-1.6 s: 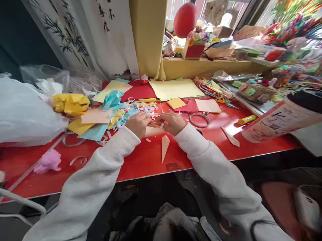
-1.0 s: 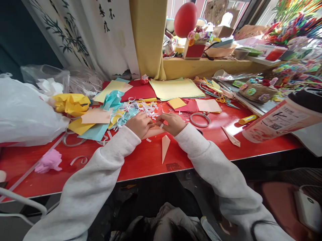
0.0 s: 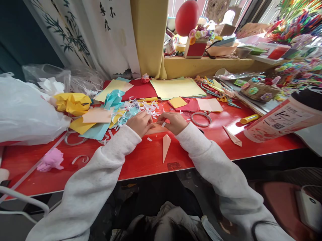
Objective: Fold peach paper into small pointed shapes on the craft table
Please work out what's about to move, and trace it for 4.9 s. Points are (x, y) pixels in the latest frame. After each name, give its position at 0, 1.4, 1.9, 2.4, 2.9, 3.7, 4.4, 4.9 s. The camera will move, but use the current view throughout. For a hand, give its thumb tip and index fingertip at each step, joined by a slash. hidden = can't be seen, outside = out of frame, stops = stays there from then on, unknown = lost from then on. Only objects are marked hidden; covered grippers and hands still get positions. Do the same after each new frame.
peach paper sheet: (155, 129) (156, 129) (155, 131) (154, 132) (149, 123) (153, 123) (153, 131) (152, 129)
left hand: (155, 125)/(151, 124) (154, 119)/(155, 119) (157, 120)/(156, 121) (156, 120)/(157, 120) (146, 108)/(144, 107) (146, 117)/(141, 116) (156, 123)/(154, 122) (156, 118)/(155, 120)
right hand: (159, 122)/(159, 122) (159, 117)/(160, 121) (159, 120)/(162, 123) (159, 126)/(160, 126) (161, 125)/(162, 121) (166, 118)/(165, 111) (155, 122)/(156, 123) (157, 118)/(156, 120)

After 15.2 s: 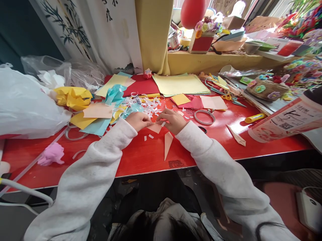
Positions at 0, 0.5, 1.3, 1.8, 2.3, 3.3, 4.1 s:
peach paper sheet: (155, 127) (155, 126) (155, 124) (158, 113) (159, 108) (157, 111) (157, 113)
left hand: (153, 123)/(151, 125) (153, 124)/(151, 124) (155, 123)/(153, 124) (161, 114)/(160, 114) (165, 117)/(164, 118) (151, 110)/(153, 115) (156, 117)/(152, 115)
right hand: (158, 122)/(157, 121) (159, 122)/(158, 122) (158, 123)/(158, 123) (162, 113)/(161, 114) (164, 110)/(164, 111) (161, 112)/(161, 116) (160, 114)/(162, 118)

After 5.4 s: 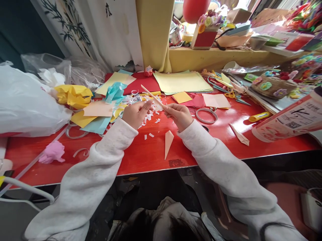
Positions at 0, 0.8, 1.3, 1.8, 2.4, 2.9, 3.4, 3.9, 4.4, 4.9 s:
peach paper sheet: (157, 101) (155, 107) (154, 111) (154, 112) (157, 106) (156, 107) (156, 105) (155, 107) stops
left hand: (152, 104)/(151, 111) (152, 104)/(155, 112) (156, 109)/(155, 112) (156, 112)/(154, 116) (154, 112)/(155, 110) (155, 114)/(154, 113) (153, 112)/(153, 112) (156, 113)/(154, 114) (156, 113)/(157, 114) (152, 111)/(153, 108)
right hand: (163, 107)/(164, 111) (161, 109)/(162, 113) (157, 114)/(157, 115) (159, 119)/(154, 121) (160, 113)/(156, 114) (159, 113)/(156, 115) (160, 111)/(157, 115) (158, 114)/(156, 118) (159, 113)/(156, 114) (160, 112)/(159, 115)

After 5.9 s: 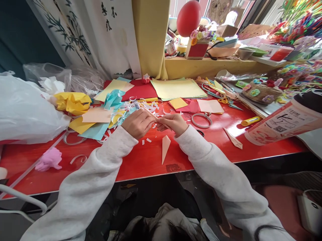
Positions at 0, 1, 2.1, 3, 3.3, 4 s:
left hand: (152, 123)/(156, 120) (152, 120)/(153, 120) (151, 121)/(149, 122) (152, 121)/(150, 124) (155, 123)/(152, 125) (156, 127)/(154, 128)

